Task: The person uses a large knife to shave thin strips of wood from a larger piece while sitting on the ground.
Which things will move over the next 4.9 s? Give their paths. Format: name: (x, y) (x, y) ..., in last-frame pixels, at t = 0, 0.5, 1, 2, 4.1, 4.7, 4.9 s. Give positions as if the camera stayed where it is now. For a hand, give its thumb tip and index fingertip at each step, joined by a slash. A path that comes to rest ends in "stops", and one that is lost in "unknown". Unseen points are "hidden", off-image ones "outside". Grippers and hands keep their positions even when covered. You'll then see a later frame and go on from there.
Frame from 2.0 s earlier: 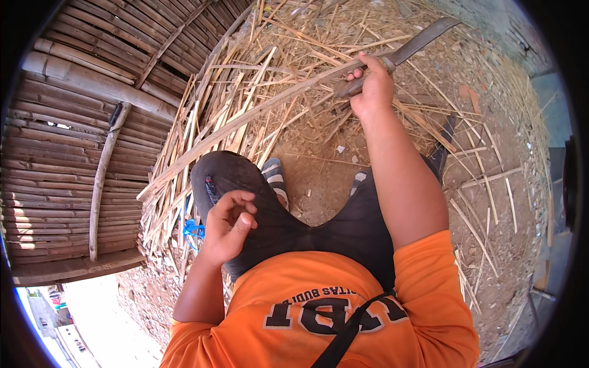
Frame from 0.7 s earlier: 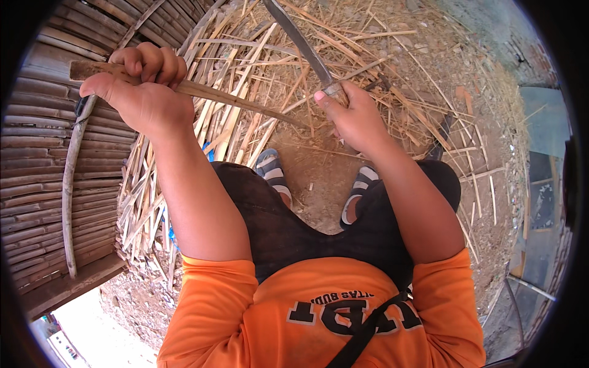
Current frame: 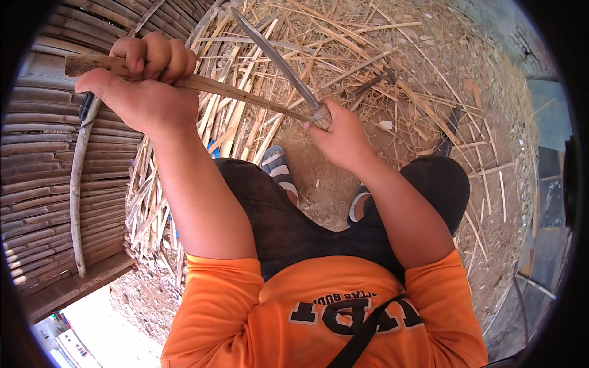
large knife with wooden handle: (287, 74) (282, 111) (286, 70) (290, 87) (291, 72) (271, 98) (263, 112)
long brownish bamboo strip: (201, 84) (214, 85) (206, 86) (211, 80) (213, 79) (211, 86) (214, 90)
left hand: (66, 99)/(141, 67) (66, 93)/(137, 68) (65, 102)/(137, 76) (61, 121)/(141, 68) (54, 94)/(134, 44) (60, 94)/(128, 61) (67, 84)/(132, 59)
right hand: (310, 128)/(319, 115) (309, 152)/(315, 134) (306, 137)/(310, 116) (311, 138)/(317, 124) (306, 131)/(318, 122) (301, 149)/(308, 135) (301, 157)/(309, 144)

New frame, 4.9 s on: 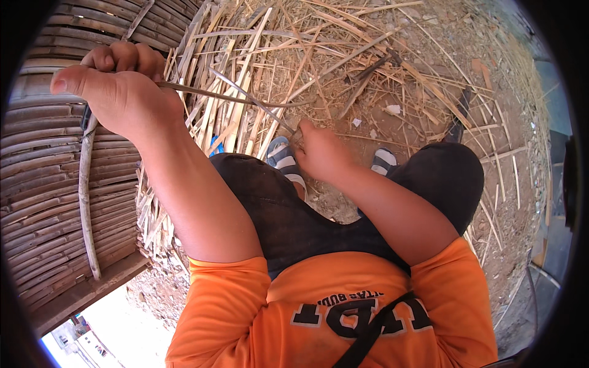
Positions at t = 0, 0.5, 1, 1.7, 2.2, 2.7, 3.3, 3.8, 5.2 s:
large knife with wooden handle: (260, 104) (272, 66) (259, 75) (299, 113) (257, 89) (290, 103) (279, 55) (278, 88) (263, 95)
long brownish bamboo strip: (191, 90) (190, 81) (194, 79) (192, 87) (194, 75) (195, 84) (191, 77) (193, 78) (197, 85)
left hand: (44, 114)/(107, 72) (42, 111)/(111, 64) (44, 106)/(111, 63) (43, 114)/(104, 70) (59, 61)/(113, 46) (45, 98)/(109, 54) (52, 78)/(103, 40) (55, 91)/(111, 86) (104, 47)/(100, 103)
right hand: (303, 148)/(311, 134) (299, 137)/(307, 122) (299, 140)/(307, 125) (312, 145)/(318, 131) (293, 143)/(301, 126) (305, 144)/(314, 133) (307, 116)/(315, 100) (308, 137)/(314, 119) (299, 141)/(305, 127)

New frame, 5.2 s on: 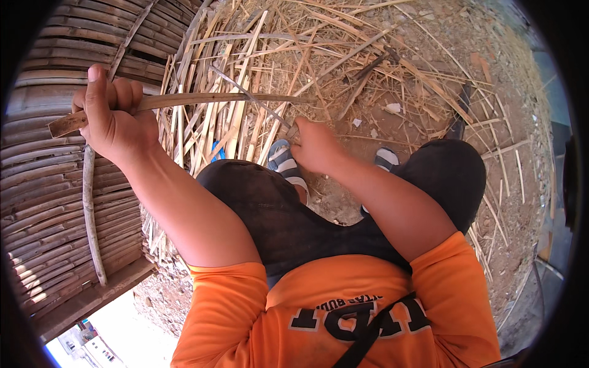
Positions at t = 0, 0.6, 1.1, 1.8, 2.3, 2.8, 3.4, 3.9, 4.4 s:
large knife with wooden handle: (258, 102) (301, 101) (256, 105) (269, 81) (245, 101) (248, 90) (258, 96) (249, 96) (250, 98)
left hand: (97, 68)/(98, 121) (106, 58)/(100, 114) (95, 61)/(94, 108) (97, 60)/(99, 110) (106, 88)/(99, 127) (119, 93)/(101, 126) (123, 77)/(102, 117) (123, 76)/(103, 118) (112, 84)/(98, 123)
right hand: (296, 146)/(301, 131) (317, 137)/(324, 128) (290, 151)/(295, 137) (290, 131)/(300, 119) (292, 141)/(297, 122) (290, 139)/(295, 121) (293, 140)/(300, 126) (290, 139)/(297, 120) (290, 141)/(296, 127)

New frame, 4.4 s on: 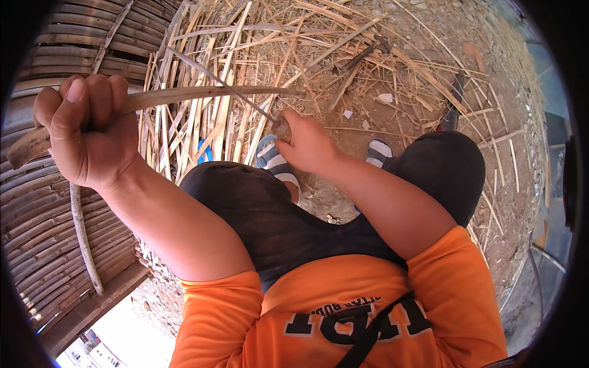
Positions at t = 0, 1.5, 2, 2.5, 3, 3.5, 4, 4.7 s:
large knife with wooden handle: (236, 92) (266, 90) (285, 96) (282, 95) (198, 95) (195, 90) (192, 79) (253, 89)
long brownish bamboo strip: (170, 95) (173, 95) (162, 98) (162, 99) (156, 102) (147, 99) (143, 100) (140, 106)
left hand: (77, 90)/(67, 135) (69, 104)/(64, 142) (70, 98)/(65, 139) (70, 98)/(65, 141) (73, 106)/(67, 146) (82, 92)/(72, 133) stops
right hand: (279, 137)/(285, 121) (282, 132)/(288, 124) (290, 134)/(296, 129) (289, 134)/(291, 130) (250, 140)/(250, 117) (255, 130)/(256, 108) (249, 134)/(253, 113) (290, 130)/(292, 117)

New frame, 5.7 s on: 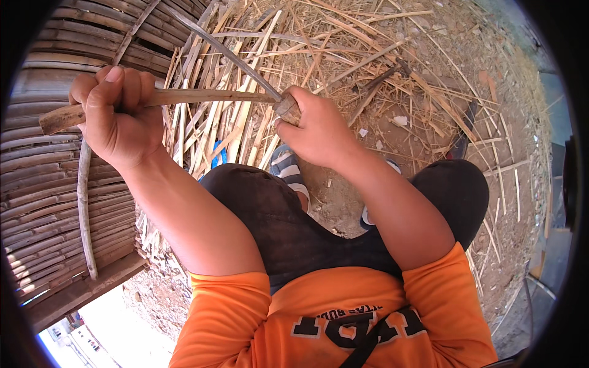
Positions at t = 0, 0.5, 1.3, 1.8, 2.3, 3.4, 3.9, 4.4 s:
large knife with wooden handle: (243, 65) (239, 99) (245, 95) (241, 94) (238, 92) (234, 105) (333, 62) (499, 56)
long brownish bamboo strip: (184, 96) (186, 102) (187, 105) (189, 106) (190, 106) (190, 105) (171, 113) (75, 112)
left hand: (114, 72)/(100, 112) (104, 75)/(97, 90) (105, 79)/(101, 93) (102, 87)/(101, 94) (100, 89)/(100, 97) (49, 163)/(91, 119) (18, 150)/(56, 147) (44, 255)/(51, 234)
right hand: (282, 127)/(287, 109) (281, 145)/(287, 131) (277, 149)/(284, 133) (277, 151)/(287, 136) (273, 146)/(282, 129) (279, 151)/(286, 137) (321, 103)/(329, 100) (475, 77)/(478, 80)

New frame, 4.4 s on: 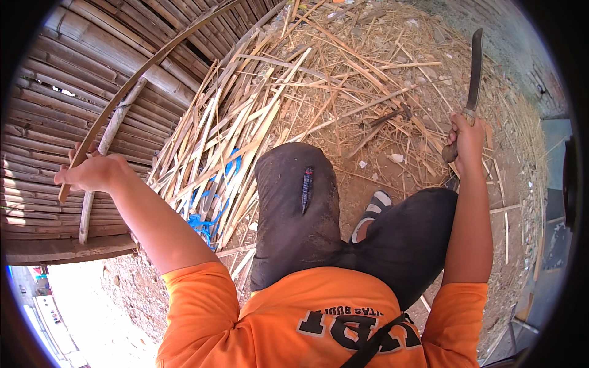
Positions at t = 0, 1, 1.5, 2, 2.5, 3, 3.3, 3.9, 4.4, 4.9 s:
large knife with wooden handle: (473, 92) (452, 96) (444, 91) (443, 93) (442, 92) (440, 91) (442, 92) (438, 88) (406, 66) (320, 78)
wide pale bamboo strip: hidden hidden hidden hidden hidden (240, 124) (240, 124) (240, 127) (239, 113) (288, 44)
left hand: (58, 181)/(70, 169) (219, 179)/(210, 172) (236, 188)/(232, 182) (241, 188)/(233, 181) (240, 194)/(233, 194) (225, 199)/(217, 191) (223, 194)/(217, 189) (221, 188)/(213, 187) (195, 189)/(183, 194) (225, 128)/(209, 135)
right hand: (451, 111)/(455, 114) (442, 106)/(446, 116) (435, 106)/(439, 114) (435, 109)/(437, 114) (433, 109)/(436, 115) (430, 108)/(434, 114) (432, 109)/(435, 115) (427, 107)/(431, 113) (397, 110)/(404, 108) (369, 136)/(368, 115)

